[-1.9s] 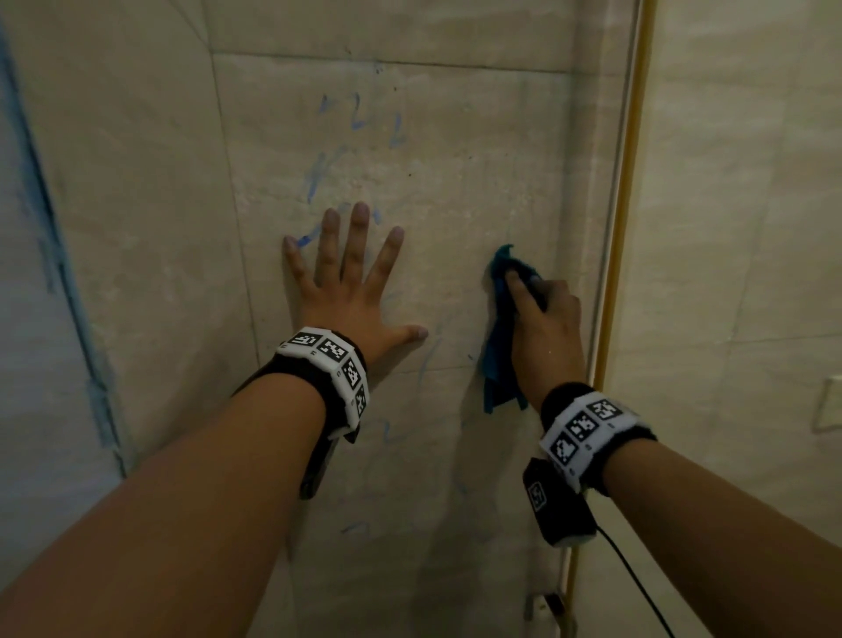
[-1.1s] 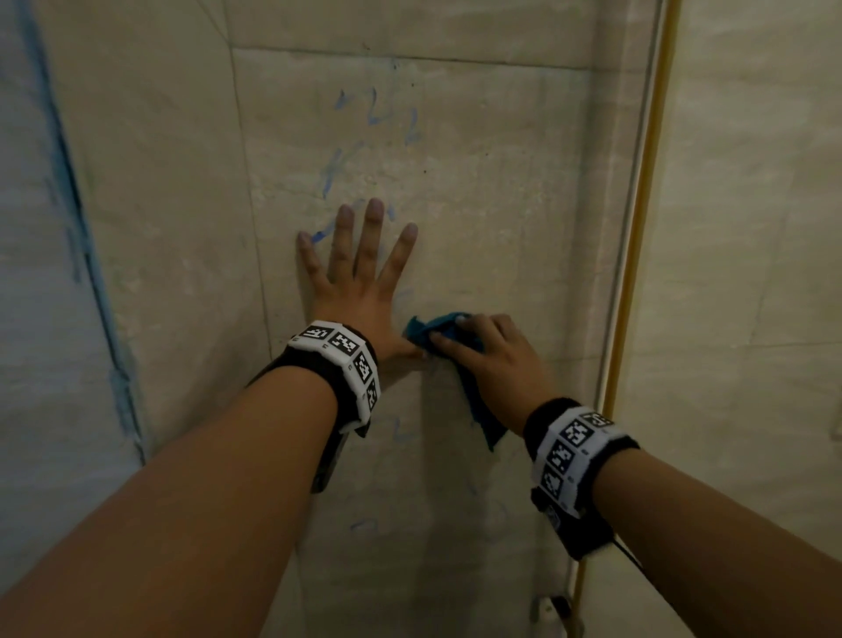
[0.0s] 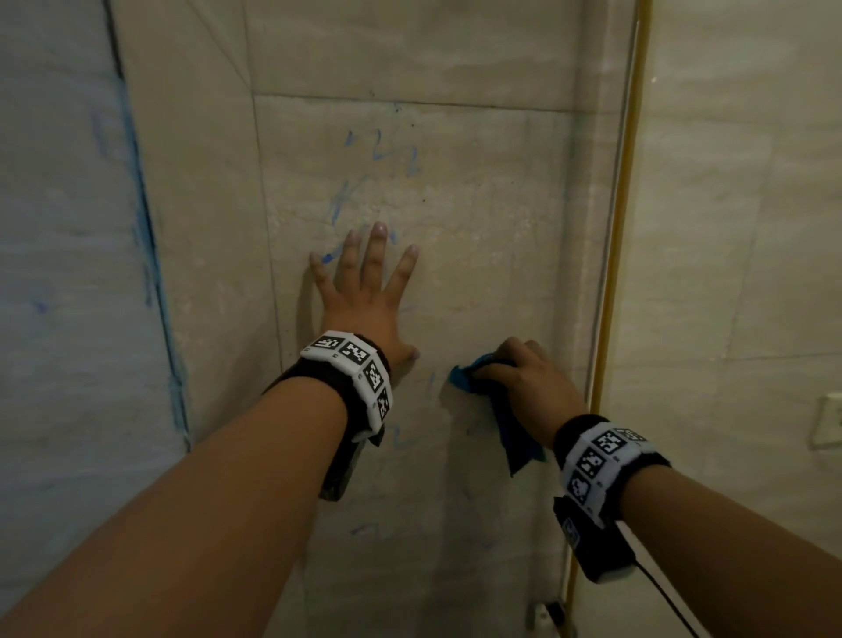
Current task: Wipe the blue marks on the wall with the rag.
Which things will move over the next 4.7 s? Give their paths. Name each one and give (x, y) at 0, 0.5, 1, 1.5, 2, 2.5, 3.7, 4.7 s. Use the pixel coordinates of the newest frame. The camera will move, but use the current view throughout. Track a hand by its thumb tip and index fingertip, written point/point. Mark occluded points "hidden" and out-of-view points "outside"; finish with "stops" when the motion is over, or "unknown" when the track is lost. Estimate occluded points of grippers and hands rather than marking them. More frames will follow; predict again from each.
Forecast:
blue rag: (496, 397) (484, 341) (457, 340) (470, 313) (464, 288) (417, 203) (416, 151) (435, 131)
left hand: (425, 347)/(412, 240) (492, 319)/(462, 311) (454, 270)/(447, 277) (434, 252)/(431, 230) (470, 261)/(458, 207) (400, 161)/(397, 120) (387, 199)/(407, 123) (404, 177)/(440, 112)
right hand: (499, 397)/(478, 371) (491, 278)/(503, 273) (489, 269)/(492, 264) (480, 265)/(482, 260) (480, 226)/(485, 214) (490, 204)/(508, 127) (460, 223)/(501, 132) (465, 216)/(505, 130)

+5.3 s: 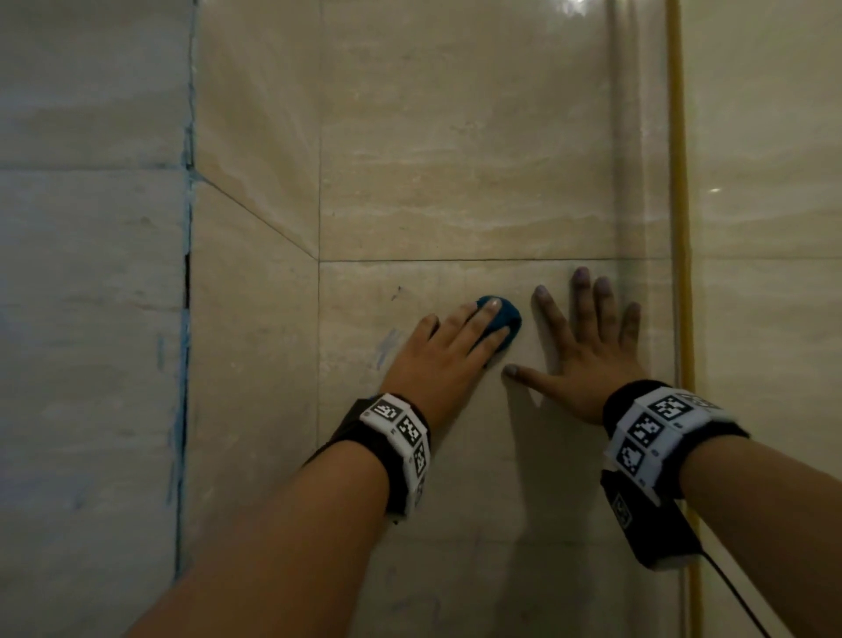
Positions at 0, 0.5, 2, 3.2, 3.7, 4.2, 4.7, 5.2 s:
blue rag: (499, 320) (442, 318) (481, 326) (500, 377) (438, 366) (381, 336) (384, 364) (416, 390)
left hand: (464, 359)/(489, 334) (407, 403)/(432, 333) (457, 366)/(494, 312) (477, 421)/(502, 393) (418, 420)/(446, 356) (379, 390)/(395, 320) (380, 417)/(395, 347) (423, 451)/(429, 381)
right hand: (508, 369)/(542, 283) (504, 371)/(541, 283) (498, 401)/(546, 304) (499, 406)/(547, 307) (474, 417)/(516, 315) stops

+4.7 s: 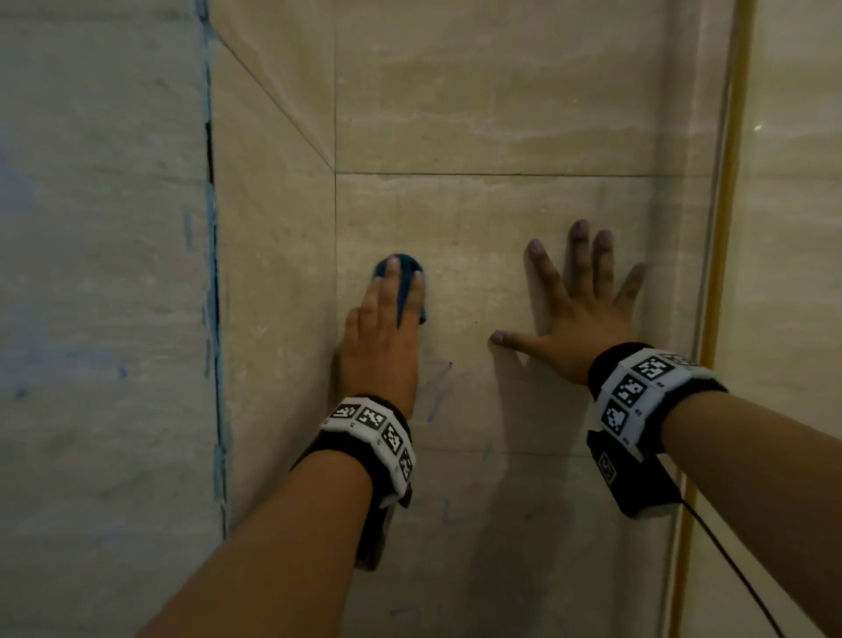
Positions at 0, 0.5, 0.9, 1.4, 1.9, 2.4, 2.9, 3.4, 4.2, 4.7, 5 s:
blue rag: (401, 283) (433, 311) (488, 311) (491, 301) (484, 348) (480, 358) (424, 336) (381, 325) (436, 373) (425, 383) (424, 367)
left hand: (396, 336)/(413, 265) (438, 369)/(447, 302) (455, 374)/(487, 307) (455, 361)/(495, 300) (446, 390)/(485, 353) (452, 402)/(482, 363) (421, 391)/(433, 319) (402, 373)/(383, 303) (446, 421)/(443, 358) (392, 452)/(429, 376) (401, 426)/(434, 351)
right hand: (492, 337)/(538, 237) (493, 338)/(538, 238) (493, 338)/(539, 241) (494, 337)/(539, 241) (508, 366)/(545, 265) (493, 393)/(536, 284) (492, 393)/(538, 283) (491, 393)/(537, 284) (492, 395)/(537, 287) (510, 436)/(546, 327) (511, 437)/(546, 326)

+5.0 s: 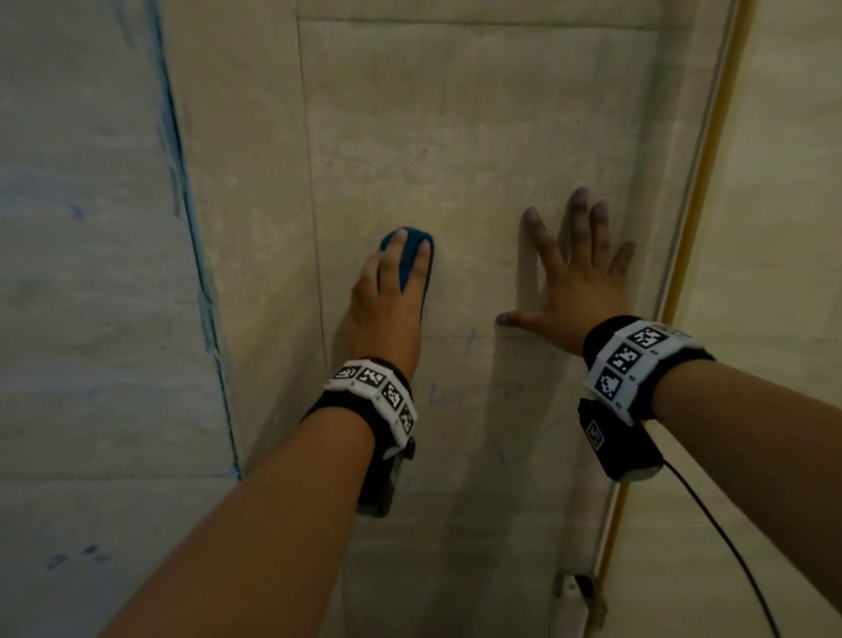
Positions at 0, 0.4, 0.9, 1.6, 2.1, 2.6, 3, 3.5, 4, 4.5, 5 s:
blue rag: (409, 257) (465, 304) (456, 262) (483, 266) (487, 305) (441, 300) (443, 310) (449, 301) (456, 302) (478, 368) (469, 447)
left hand: (388, 317)/(420, 239) (432, 349)/(473, 306) (427, 320)/(467, 260) (466, 308)/(498, 263) (463, 345)/(499, 307) (405, 351)/(448, 295) (415, 372)/(452, 307) (423, 371)/(462, 296) (432, 359)/(468, 296) (449, 408)/(484, 373) (495, 410)/(461, 397)
right hand: (495, 322)/(535, 207) (495, 321)/(537, 207) (494, 322)/(537, 206) (495, 320)/(539, 207) (505, 320)/(541, 216) (512, 341)/(548, 241) (501, 357)/(537, 261) (500, 357)/(535, 262) (501, 356)/(536, 262) (503, 363)/(532, 273) (478, 441)/(472, 383)

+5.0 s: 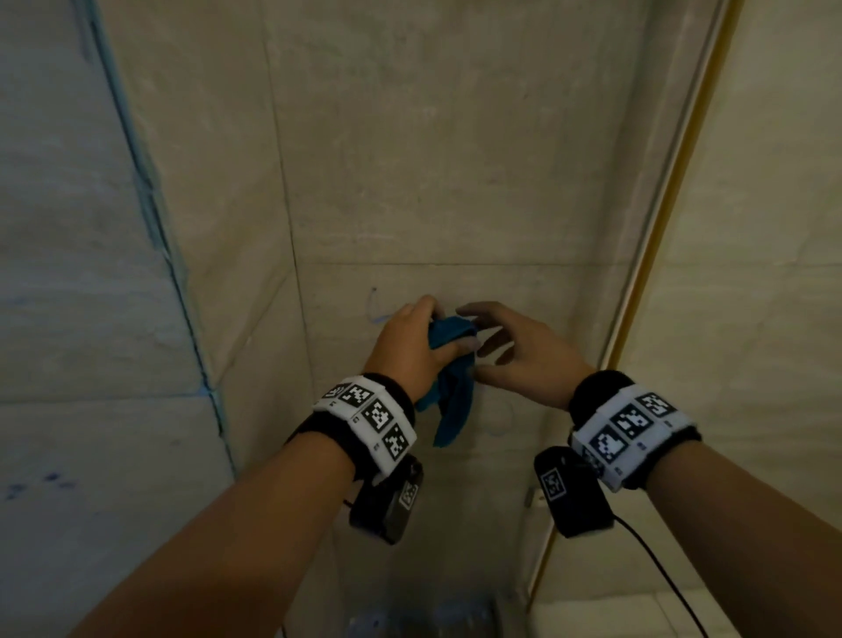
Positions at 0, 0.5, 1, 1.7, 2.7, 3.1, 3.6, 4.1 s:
blue rag: (453, 372) (486, 369) (443, 400) (463, 367) (531, 317) (524, 299) (511, 335) (491, 368)
left hand: (478, 336)/(444, 325) (436, 345)/(437, 337) (448, 318)/(463, 319) (477, 332)/(468, 312) (465, 372)/(456, 276) stops
right hand: (461, 366)/(455, 309) (520, 351)/(490, 347) (459, 369)/(455, 355) (495, 327)/(485, 314) (540, 288)/(548, 267) (531, 294)/(523, 262) (525, 317)/(512, 292) (500, 357)/(487, 339)

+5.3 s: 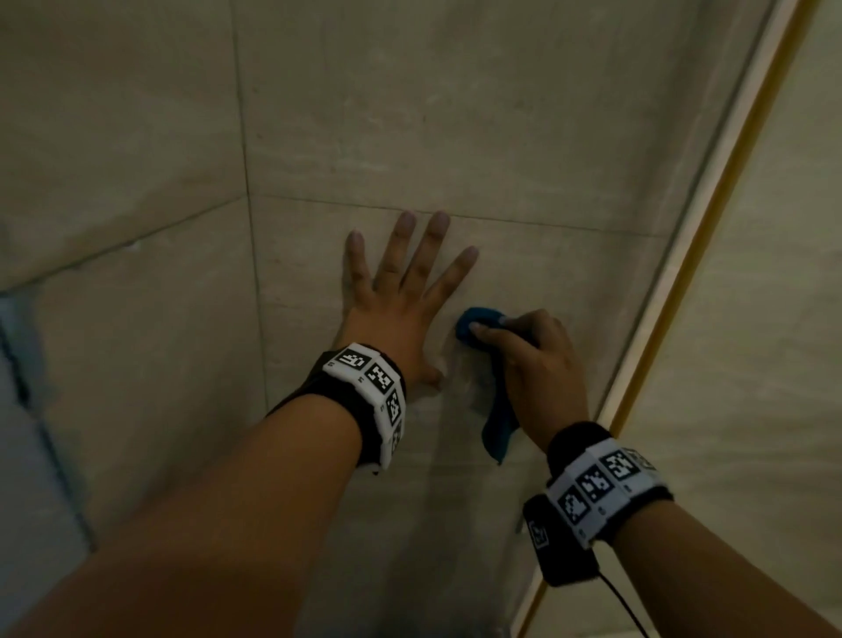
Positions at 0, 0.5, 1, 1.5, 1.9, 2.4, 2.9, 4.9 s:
blue rag: (495, 366) (492, 358) (547, 310) (542, 362) (523, 352) (505, 342) (500, 323) (485, 356)
left hand: (456, 379)/(460, 234) (457, 380)/(460, 234) (458, 381)/(462, 232) (458, 380)/(462, 233) (459, 381)/(462, 234) (457, 381)/(463, 236) (454, 380)/(464, 236) (444, 421)/(441, 292)
right hand: (504, 349)/(481, 327) (482, 333)/(483, 330) (581, 290)/(563, 240) (565, 344)/(560, 299) (519, 379)/(509, 318) (503, 357)/(490, 311) (495, 337)/(481, 288) (487, 365)/(465, 327)

